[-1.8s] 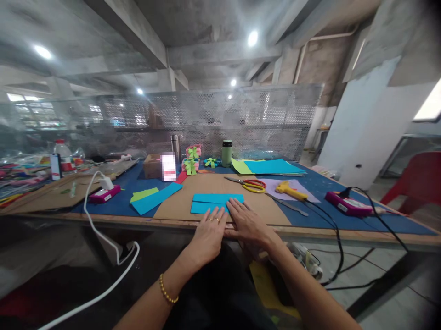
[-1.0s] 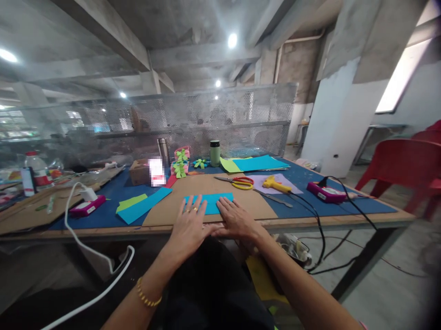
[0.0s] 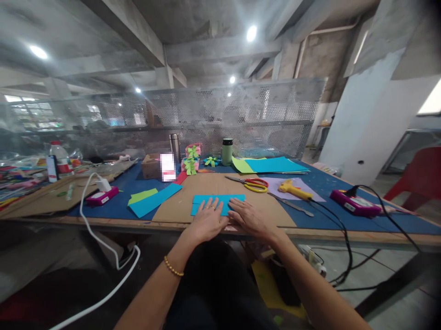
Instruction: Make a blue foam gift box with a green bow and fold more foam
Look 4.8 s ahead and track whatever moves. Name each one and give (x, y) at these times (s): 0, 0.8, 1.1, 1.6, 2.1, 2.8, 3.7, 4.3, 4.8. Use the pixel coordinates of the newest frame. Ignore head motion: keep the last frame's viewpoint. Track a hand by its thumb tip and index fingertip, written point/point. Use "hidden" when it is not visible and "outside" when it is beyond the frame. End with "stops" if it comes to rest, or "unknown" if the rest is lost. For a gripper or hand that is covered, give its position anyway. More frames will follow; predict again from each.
folded blue foam sheet: (218, 204) (219, 203) (225, 186) (243, 196) (241, 205) (236, 205) (238, 203) (239, 201) (238, 198)
left hand: (226, 218)/(222, 204) (207, 202)/(201, 198) (211, 190)/(208, 188) (235, 207)/(230, 205) (235, 214)/(234, 213) (230, 217)/(227, 218) (235, 220)/(229, 219) (238, 225)/(230, 221) (236, 216)/(230, 210)
right hand: (228, 213)/(226, 209) (229, 214)/(227, 199) (242, 202)/(255, 180) (242, 220)/(236, 216) (242, 229)/(236, 225) (236, 233)/(233, 239) (236, 231)/(233, 237) (236, 233)/(233, 239) (242, 210)/(237, 211)

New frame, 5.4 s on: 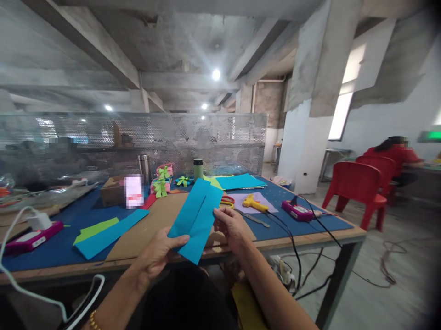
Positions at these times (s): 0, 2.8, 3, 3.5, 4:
right hand: (214, 208)/(217, 215) (183, 261)/(182, 236) (184, 260)/(182, 236) (190, 237)/(187, 229) (188, 240)/(185, 230)

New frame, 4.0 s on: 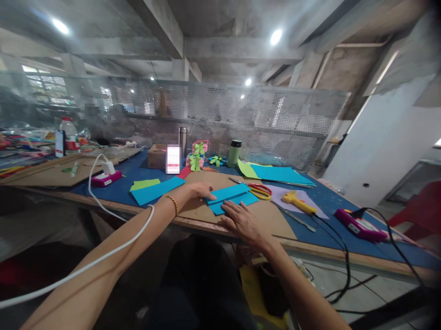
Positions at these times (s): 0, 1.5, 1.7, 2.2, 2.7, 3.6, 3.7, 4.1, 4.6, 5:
left hand: (216, 202)/(215, 194) (213, 208)/(218, 203) (213, 208)/(218, 203) (213, 208)/(217, 204) (213, 208)/(218, 204) (213, 209)/(217, 204) (213, 208)/(217, 204) (213, 209)/(218, 205) (213, 208)/(218, 205) (215, 211)/(219, 209)
right hand: (222, 218)/(219, 208) (215, 233)/(216, 210) (214, 228)/(216, 212) (215, 234)/(214, 214) (217, 231)/(219, 216) (229, 216)/(227, 210) (228, 217)/(225, 211) (254, 205)/(254, 205) unknown

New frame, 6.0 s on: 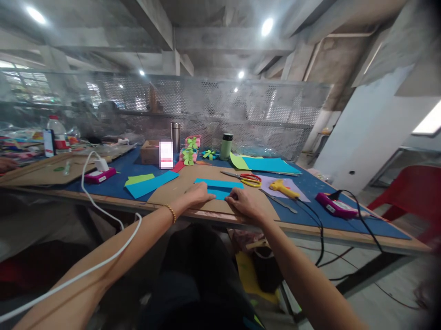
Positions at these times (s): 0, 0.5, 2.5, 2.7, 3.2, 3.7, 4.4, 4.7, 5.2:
left hand: (214, 198)/(205, 197) (201, 198)/(196, 197) (224, 215)/(217, 203) stops
right hand: (228, 197)/(231, 199) (228, 198)/(231, 199) (233, 200)/(240, 202) (242, 198)/(247, 199) (247, 191)/(250, 195) unknown

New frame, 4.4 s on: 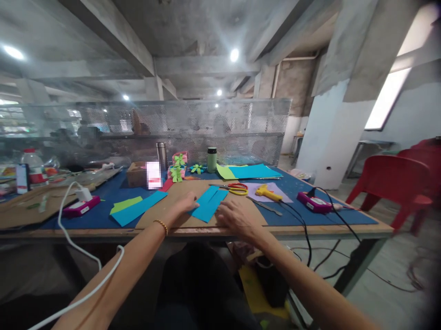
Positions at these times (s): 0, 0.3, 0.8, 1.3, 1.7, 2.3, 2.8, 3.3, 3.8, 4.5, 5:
right hand: (219, 218)/(218, 216) (198, 238)/(201, 225) (223, 231)/(223, 228) (217, 231)/(215, 222) (227, 221)/(226, 221) (227, 222)/(227, 221) (227, 223)/(226, 220) (228, 223)/(227, 221) (219, 210)/(227, 211) (222, 213)/(230, 214) (239, 212)/(242, 213)

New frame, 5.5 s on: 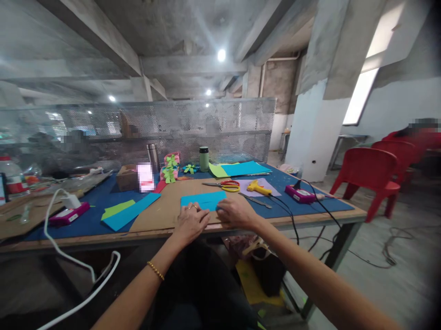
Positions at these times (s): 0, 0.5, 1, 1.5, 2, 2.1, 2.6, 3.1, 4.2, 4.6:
left hand: (209, 215)/(210, 214) (210, 214)/(210, 213) (199, 206)/(199, 202) (191, 200)/(193, 201) (184, 207)/(194, 192) (185, 208)/(195, 199) (182, 213)/(187, 214) (190, 218)/(193, 214) (189, 219)/(199, 211) (193, 212)/(194, 214)

